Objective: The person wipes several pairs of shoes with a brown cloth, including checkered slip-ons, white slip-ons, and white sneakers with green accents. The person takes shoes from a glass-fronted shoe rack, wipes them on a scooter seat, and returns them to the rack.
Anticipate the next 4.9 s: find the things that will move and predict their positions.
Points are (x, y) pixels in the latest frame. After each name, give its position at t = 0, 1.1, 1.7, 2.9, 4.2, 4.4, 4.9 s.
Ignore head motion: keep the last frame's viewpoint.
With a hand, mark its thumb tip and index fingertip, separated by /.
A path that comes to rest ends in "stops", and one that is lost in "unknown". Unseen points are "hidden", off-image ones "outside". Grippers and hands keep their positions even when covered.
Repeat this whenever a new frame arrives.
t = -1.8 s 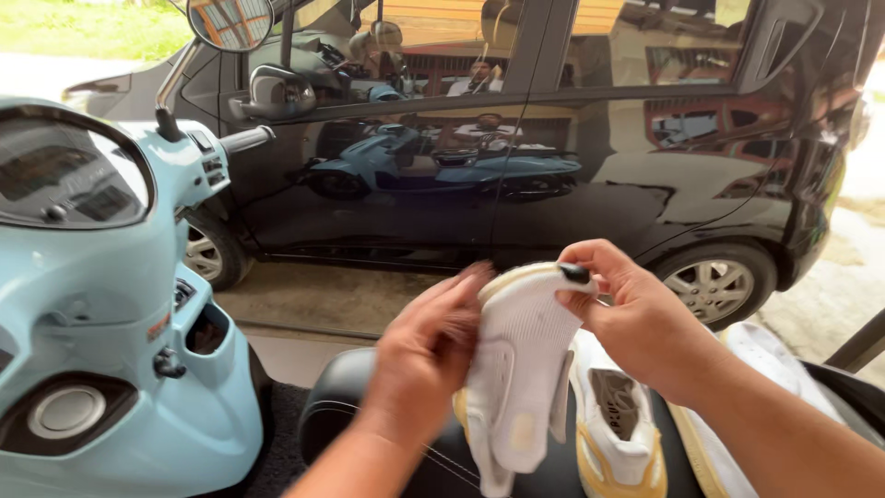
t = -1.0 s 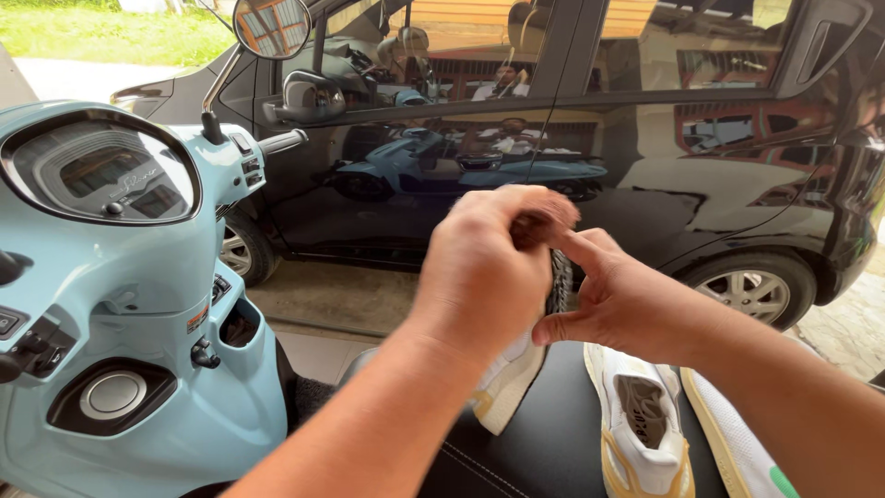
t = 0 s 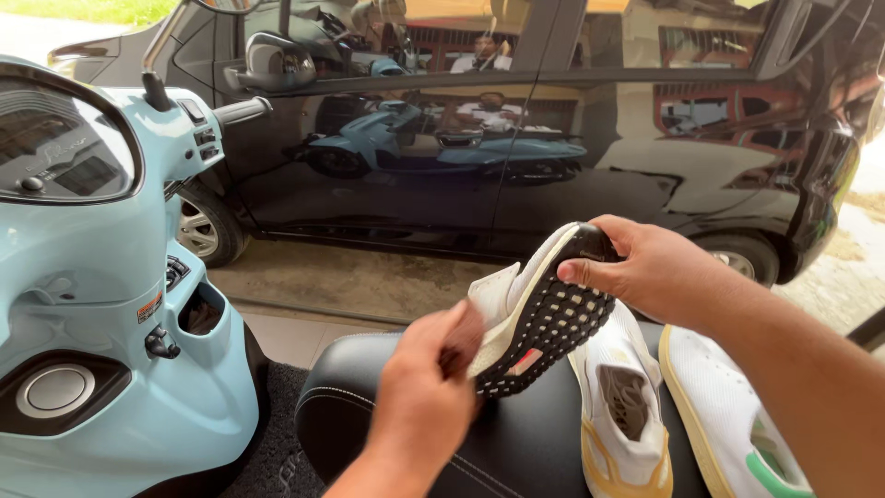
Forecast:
white slip-on shoe with yellow heel: (536, 311) (539, 308) (549, 317) (449, 342) (429, 337) (466, 373) (466, 373)
white slip-on shoe with yellow heel: (622, 401) (622, 401) (622, 401) (622, 401) (507, 390) (711, 395) (711, 395)
brown cloth: (454, 360) (467, 337) (454, 385) (388, 421) (457, 395) (489, 390) (656, 365)
left hand: (465, 359)/(468, 341) (470, 338)/(484, 283) (438, 385)/(438, 341) (396, 419)/(393, 395) (456, 403)/(444, 393) (498, 350)/(498, 361) (646, 315)/(658, 330)
right hand: (553, 271)/(573, 254) (559, 236)/(579, 259) (591, 250)/(585, 235) (561, 283)/(564, 265) (522, 395)/(547, 364) (616, 372)/(624, 351) (862, 388)/(860, 397)

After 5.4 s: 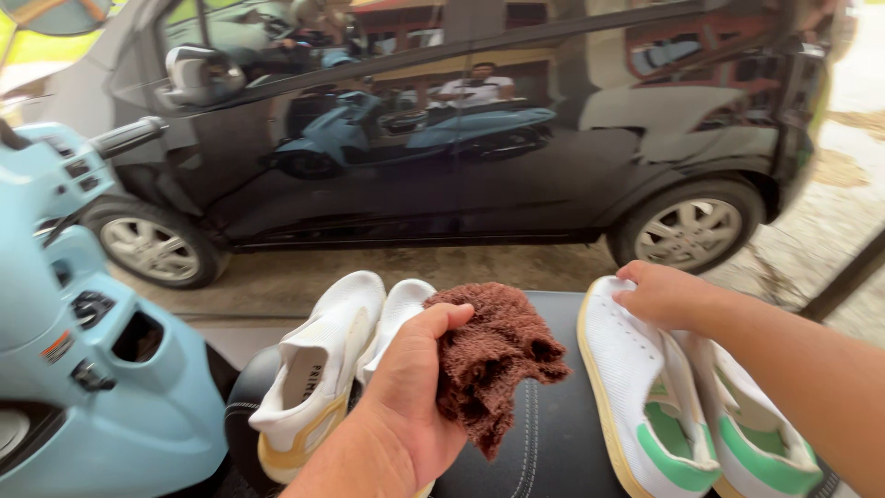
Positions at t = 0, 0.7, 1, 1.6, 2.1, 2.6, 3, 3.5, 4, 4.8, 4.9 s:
white sneaker with green heel: (643, 387) (601, 323) (634, 335) (660, 351) (682, 418) (634, 452) (671, 356) (630, 332) (685, 319) (652, 294) (677, 288)
brown cloth: (495, 357) (615, 142) (513, 353) (545, 384) (654, 294) (665, 186) (546, 385) (489, 417) (632, 305) (717, 285) (627, 339)
left hand: (463, 298)/(490, 313) (588, 184)/(601, 147) (528, 327)/(553, 306) (528, 367)/(539, 346) (613, 306)/(650, 243) (624, 214)/(660, 176) (545, 388)/(567, 336) (484, 435)/(495, 392) (598, 315)/(620, 254) (647, 326)/(670, 271) (606, 352)/(621, 301)
right hand: (618, 298)/(621, 277) (608, 204)/(587, 192) (676, 238)/(658, 225) (742, 261)/(725, 246) (675, 259)/(655, 215) (677, 248)/(619, 235) (713, 216)/(673, 234) (675, 205)/(686, 241) (697, 219)/(685, 258) (728, 194)/(703, 250) (719, 193)/(704, 260)

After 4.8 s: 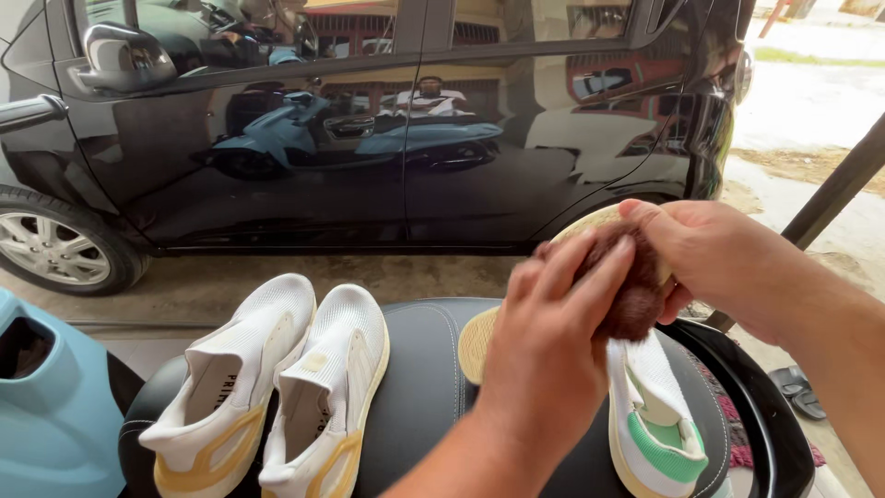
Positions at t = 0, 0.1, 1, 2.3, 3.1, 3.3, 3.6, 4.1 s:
white slip-on shoe with yellow heel: (228, 383) (228, 383) (228, 383) (228, 383) (228, 383) (221, 348) (193, 384) (114, 439)
white slip-on shoe with yellow heel: (328, 391) (328, 391) (328, 391) (328, 391) (328, 391) (328, 391) (164, 463) outside
white sneaker with green heel: (560, 290) (580, 286) (520, 330) (478, 392) (460, 412) stops
brown cloth: (619, 284) (546, 336) (409, 312) (386, 352) (333, 427) stops
left hand: (566, 325)/(584, 272) (530, 351)/(544, 302) (414, 297)/(423, 263) (394, 352)/(372, 338) (363, 354)/(341, 331) (246, 395)/(225, 355) (187, 477)/(188, 410) (99, 496)/(111, 466)
right hand: (635, 204)/(617, 255) (628, 203)/(618, 264) (620, 300)/(590, 282) (446, 289)/(439, 291) (426, 314)/(422, 291) (331, 386)/(338, 362) outside/(270, 437) (230, 456)/(250, 406)

